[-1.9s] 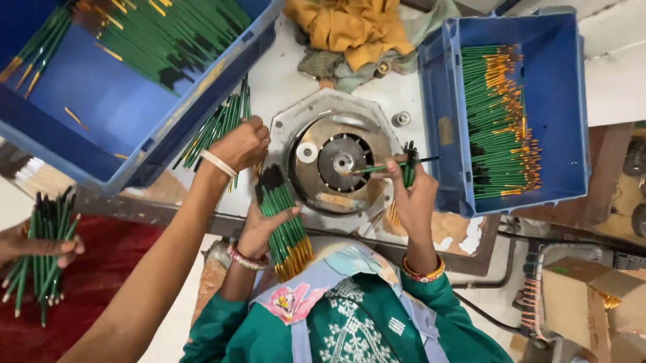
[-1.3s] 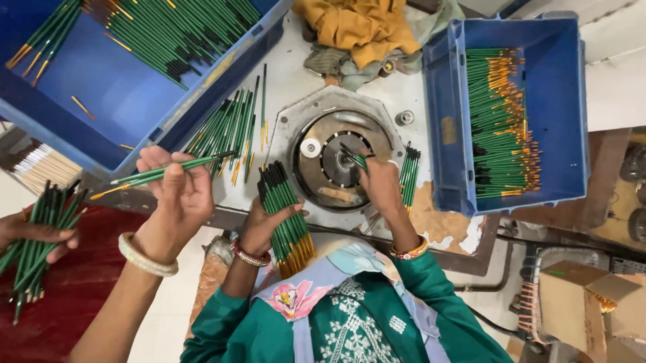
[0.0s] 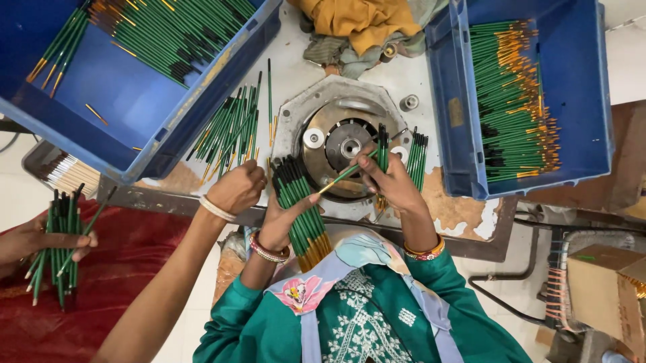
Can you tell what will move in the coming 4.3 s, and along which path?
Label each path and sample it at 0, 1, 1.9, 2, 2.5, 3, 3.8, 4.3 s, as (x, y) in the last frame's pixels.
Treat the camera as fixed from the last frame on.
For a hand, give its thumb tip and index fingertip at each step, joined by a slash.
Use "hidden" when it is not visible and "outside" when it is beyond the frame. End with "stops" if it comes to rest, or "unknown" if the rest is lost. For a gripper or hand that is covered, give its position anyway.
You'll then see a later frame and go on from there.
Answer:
large bundle of green paintbrushes: (301, 212) (306, 207) (296, 213) (298, 215) (290, 216) (295, 213) (293, 210) (287, 209)
small bunch of green paintbrushes: (381, 164) (353, 191) (366, 155) (386, 154) (432, 155) (362, 150) (402, 158) (372, 151)
left hand: (314, 199)/(306, 187) (326, 212)/(318, 188) (308, 206)/(304, 196) (312, 209)/(306, 193) (290, 188)/(297, 186) (301, 202)/(299, 191) (298, 189)/(296, 181) (298, 193)/(293, 173)
right hand: (364, 158)/(359, 162) (348, 191)/(352, 181) (370, 162)/(365, 147) (375, 150)/(373, 142) (408, 148)/(417, 148) (367, 160)/(366, 145) (388, 159)/(393, 152) (355, 148)/(363, 138)

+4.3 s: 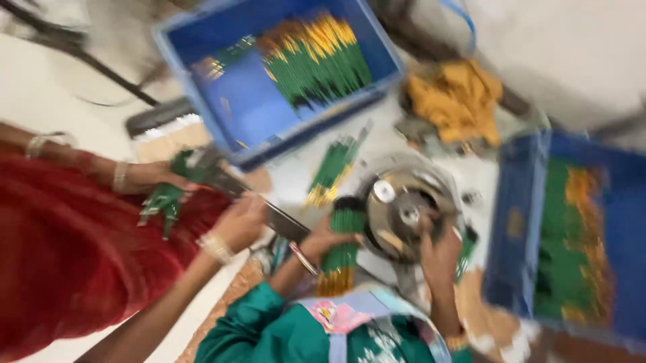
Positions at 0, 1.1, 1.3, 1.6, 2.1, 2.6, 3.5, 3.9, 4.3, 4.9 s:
large bundle of green paintbrushes: (341, 245) (360, 250) (352, 249) (351, 238) (342, 245) (345, 241) (342, 252) (336, 240) (340, 251) (351, 246)
small bunch of green paintbrushes: (436, 228) (434, 225) (457, 229) (424, 219) (419, 223) (425, 241) (431, 225) (460, 234) (418, 226) (423, 245)
left hand: (358, 235)/(358, 218) (378, 263)/(383, 251) (376, 253)/(381, 239) (369, 229)/(366, 221) (355, 240)/(357, 232) (362, 248)/(367, 234) (359, 251)/(360, 240) (357, 230)/(351, 227) (349, 242)/(351, 236) (368, 255)/(365, 249)
right hand: (423, 219)/(430, 215) (418, 231)/(427, 222) (440, 233)/(450, 235) (429, 234)/(437, 223) (414, 225)/(420, 225) (410, 234)/(416, 235) (419, 219)/(435, 210) (427, 231)/(434, 235) (416, 230)/(421, 221) (406, 243)/(410, 238)

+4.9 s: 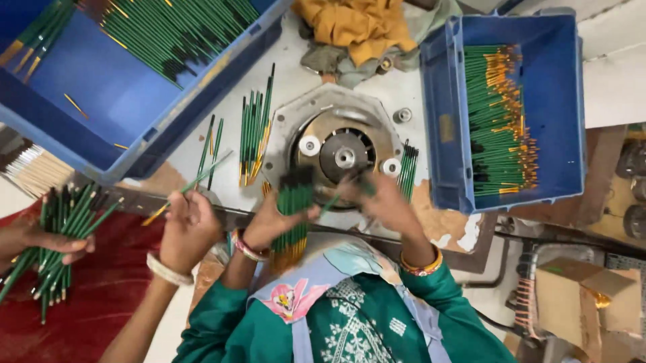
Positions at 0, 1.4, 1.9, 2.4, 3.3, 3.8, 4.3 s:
large bundle of green paintbrushes: (293, 212) (278, 210) (282, 212) (288, 213) (288, 219) (301, 218) (280, 216)
small bunch of green paintbrushes: (364, 187) (412, 161) (357, 160) (382, 177) (333, 197) (373, 191) (424, 183)
left hand: (313, 215)/(309, 209) (284, 194)/(281, 184) (292, 205)/(291, 198) (305, 207)/(304, 197) (307, 222)/(303, 209) (320, 228)/(318, 212) (295, 204)/(292, 198)
right hand: (346, 191)/(350, 182) (391, 155)/(397, 150) (355, 171)/(362, 162) (360, 179)/(362, 177) (331, 196)/(334, 175) (345, 200)/(351, 175) (402, 167)/(408, 163)

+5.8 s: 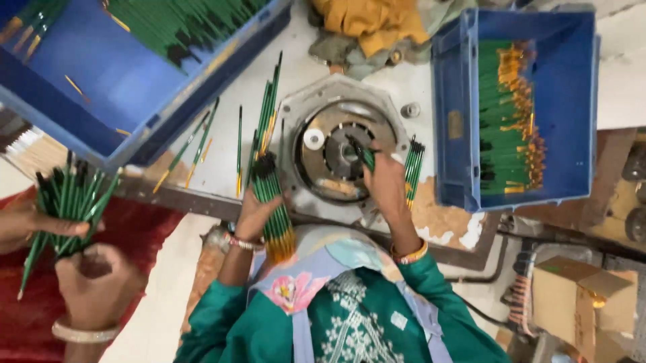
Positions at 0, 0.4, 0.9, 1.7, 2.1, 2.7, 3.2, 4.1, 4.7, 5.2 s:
large bundle of green paintbrushes: (273, 207) (291, 210) (310, 207) (305, 204) (318, 201) (291, 204) (294, 206) (295, 206) (304, 210) (293, 209)
small bunch of green paintbrushes: (365, 157) (368, 161) (386, 165) (521, 176) hidden hidden hidden hidden hidden hidden
small bunch of green paintbrushes: hidden hidden hidden hidden hidden (395, 160) (368, 153) (370, 158) (384, 175) (386, 164)
left hand: (281, 199)/(278, 180) (306, 204)/(301, 193) (328, 209)/(323, 188) (312, 196)/(313, 183) (334, 210)/(333, 193) (300, 198)/(300, 183) (309, 203)/(307, 194) (308, 201)/(304, 189) (321, 214)/(318, 206) (305, 203)/(305, 194)
right hand: (365, 166)/(370, 146) (369, 169)/(374, 147) (367, 159)/(369, 161) (509, 174)/(528, 160) (409, 167)/(411, 154) (411, 164)/(404, 161) (364, 152)/(358, 146) (368, 162)/(373, 156) (385, 171)/(383, 161) (387, 172)/(387, 155)

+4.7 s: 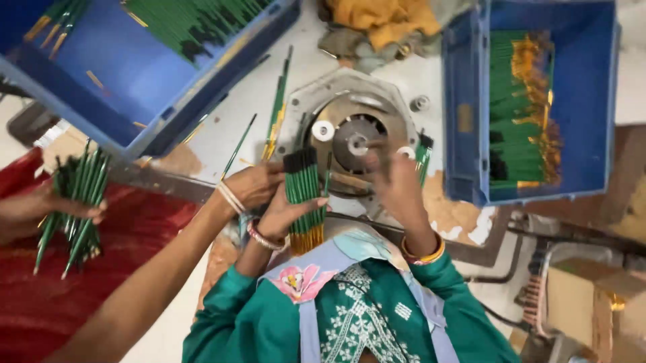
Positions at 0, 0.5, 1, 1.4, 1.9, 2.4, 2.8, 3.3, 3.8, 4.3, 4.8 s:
large bundle of green paintbrushes: (304, 200) (294, 199) (292, 196) (295, 196) (291, 196) (291, 196) (292, 197) (299, 207) (297, 200) (301, 204) (294, 196)
small bunch of green paintbrushes: (384, 165) (388, 155) (372, 156) (384, 167) (370, 155) (369, 147) (368, 149) (389, 151) (381, 171) (380, 193) (429, 171)
left hand: (321, 204)/(319, 196) (305, 192)/(306, 184) (308, 192)/(302, 175) (313, 200)/(308, 187) (302, 187)/(301, 181) (302, 186)/(299, 181) (303, 188)/(302, 184) (312, 201)/(309, 187) (313, 199)/(312, 187) (321, 211)/(317, 199) (306, 197)/(302, 185)
right hand: (385, 161)/(383, 151) (388, 163)/(388, 145) (371, 159)/(363, 147) (383, 177)/(377, 171) (377, 163)/(381, 152) (371, 155)/(375, 135) (370, 158)/(369, 145) (385, 137)/(375, 149) (381, 141)/(368, 146) (363, 187)/(360, 180) (414, 161)/(415, 154)

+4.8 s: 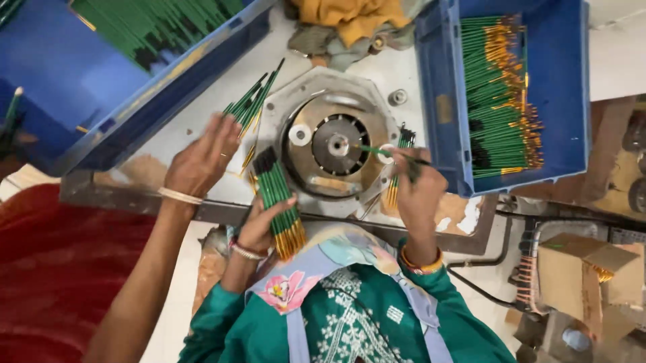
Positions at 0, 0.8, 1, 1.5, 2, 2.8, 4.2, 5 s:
large bundle of green paintbrushes: (279, 203) (283, 204) (289, 193) (283, 199) (286, 207) (296, 211) (284, 198) (277, 211)
small bunch of green paintbrushes: (412, 167) (372, 160) (329, 192) (352, 146) (362, 171) (358, 189) (340, 187) (354, 158)
left hand: (291, 203)/(286, 191) (300, 212)/(300, 200) (306, 214)/(305, 197) (294, 196)/(293, 184) (305, 209)/(301, 199) (315, 223)/(313, 212) (304, 213)/(301, 196) (294, 210)/(289, 193)
right hand: (396, 158)/(397, 151) (362, 152)/(356, 148) (321, 201)/(324, 191) (357, 151)/(362, 133) (343, 175)/(350, 155) (341, 196)/(341, 191) (333, 190)/(335, 180) (357, 166)/(356, 148)

